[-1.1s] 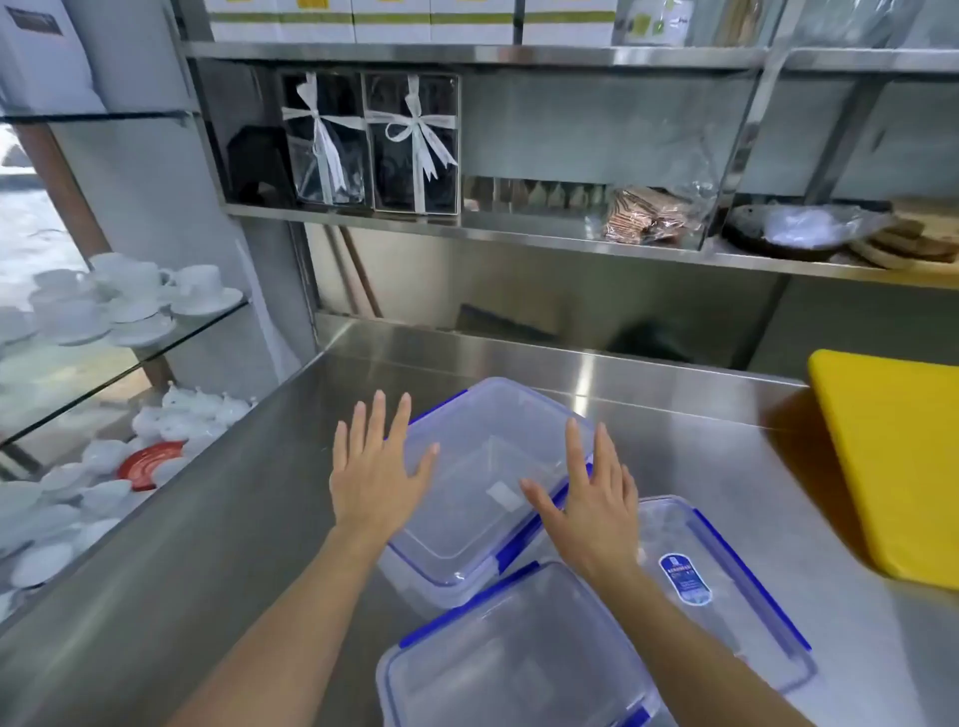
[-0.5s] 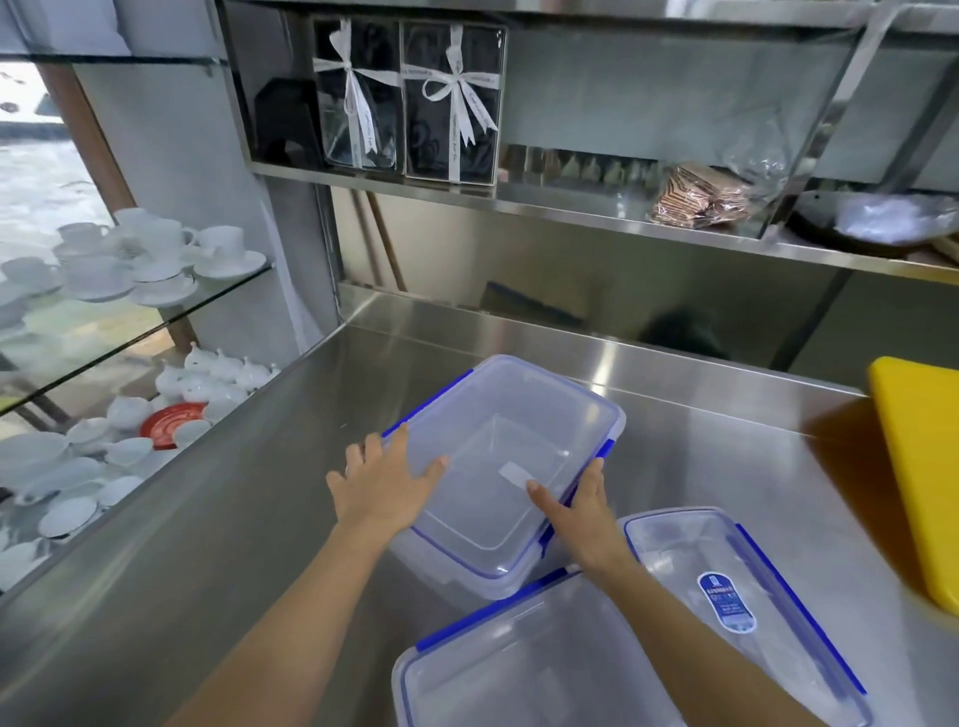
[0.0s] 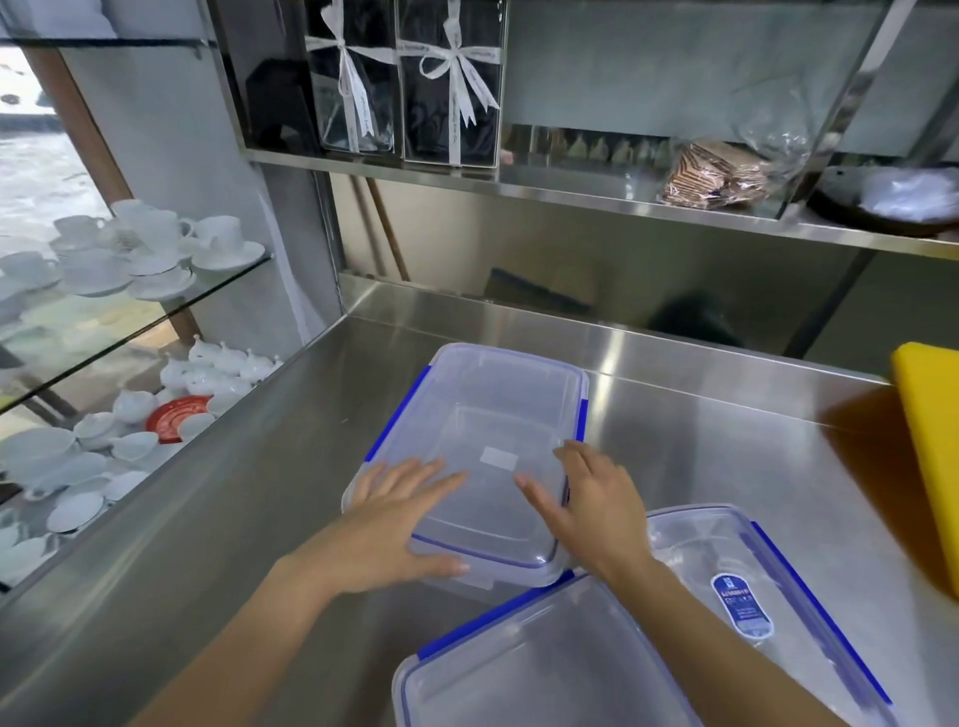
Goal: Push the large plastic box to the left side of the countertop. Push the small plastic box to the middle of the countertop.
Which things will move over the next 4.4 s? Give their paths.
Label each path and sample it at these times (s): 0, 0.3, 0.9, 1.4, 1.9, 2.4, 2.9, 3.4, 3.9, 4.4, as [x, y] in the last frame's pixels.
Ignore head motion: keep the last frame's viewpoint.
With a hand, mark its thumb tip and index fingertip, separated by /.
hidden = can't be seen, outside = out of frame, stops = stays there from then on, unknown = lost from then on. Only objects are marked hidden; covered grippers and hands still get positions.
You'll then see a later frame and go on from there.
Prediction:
large clear plastic box with blue clips: [479, 454] [483, 447] [476, 385] [475, 375] [463, 378] stops
small clear plastic box with blue label: [752, 618] [752, 618] [752, 618] [752, 618] [727, 627] [719, 593] [712, 565] [661, 471] [646, 401] [644, 402]
left hand: [468, 556]/[469, 462] [462, 546]/[456, 478] [467, 445]/[461, 397] [466, 430]/[465, 391] [658, 527]/[626, 527] [716, 588]/[671, 535] [699, 647]/[682, 522] [640, 541]/[639, 525] [635, 491]/[619, 413] [633, 484]/[607, 450]
right hand: [519, 474]/[552, 453] [497, 559]/[514, 504] [510, 453]/[517, 399] [519, 448]/[528, 400] [702, 514]/[732, 485] [734, 567]/[787, 562] [744, 695]/[753, 535] [692, 549]/[707, 504] [647, 458]/[685, 413] [647, 464]/[684, 425]

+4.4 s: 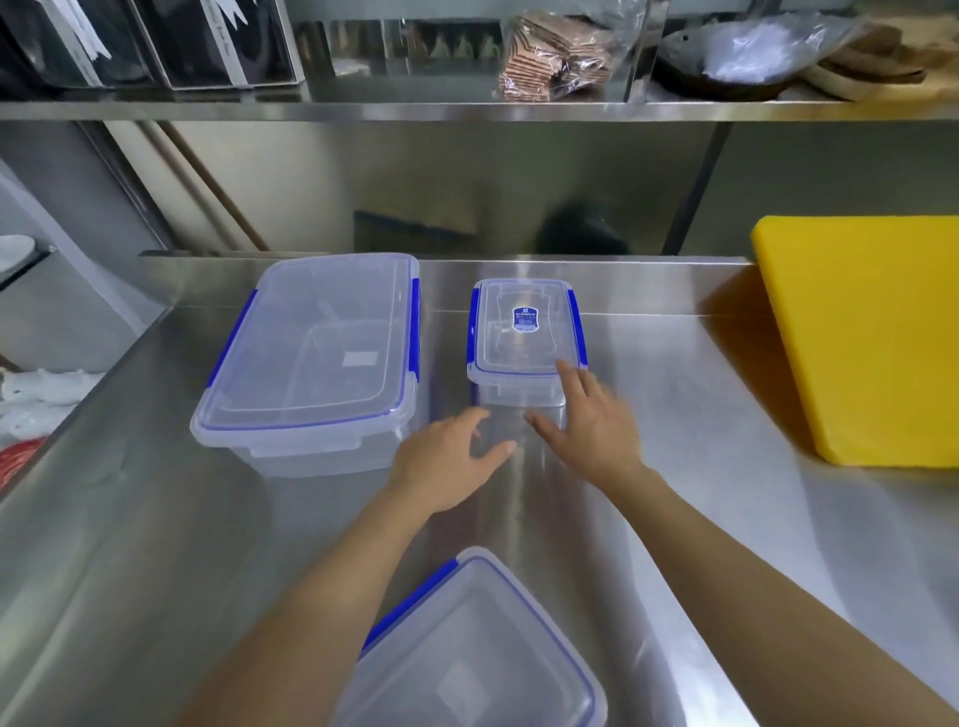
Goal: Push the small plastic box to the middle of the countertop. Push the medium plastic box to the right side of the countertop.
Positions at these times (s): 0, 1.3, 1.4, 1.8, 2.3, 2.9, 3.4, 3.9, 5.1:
small clear plastic box with blue label: [524, 336] [524, 336] [524, 336] [524, 336] [524, 336] [524, 336] [524, 336] [524, 336] [551, 328]
medium clear plastic box with blue clips: [472, 660] [521, 611] [532, 605] [620, 519] [665, 461] [653, 343] [659, 335] [726, 331] [731, 340]
left hand: [512, 438]/[485, 404] [507, 605]/[451, 581] [521, 605]/[471, 572] [649, 710]/[611, 521] [669, 594]/[650, 515] [649, 417]/[640, 342] [666, 413]/[642, 340] [730, 417]/[707, 342] [530, 351]/[501, 325]
right hand: [527, 409]/[560, 357] outside/[548, 564] outside/[564, 554] [681, 601]/[680, 506] [703, 572]/[703, 494] [664, 391]/[685, 349] [666, 390]/[692, 354] [751, 369]/[759, 366] [553, 374]/[562, 330]

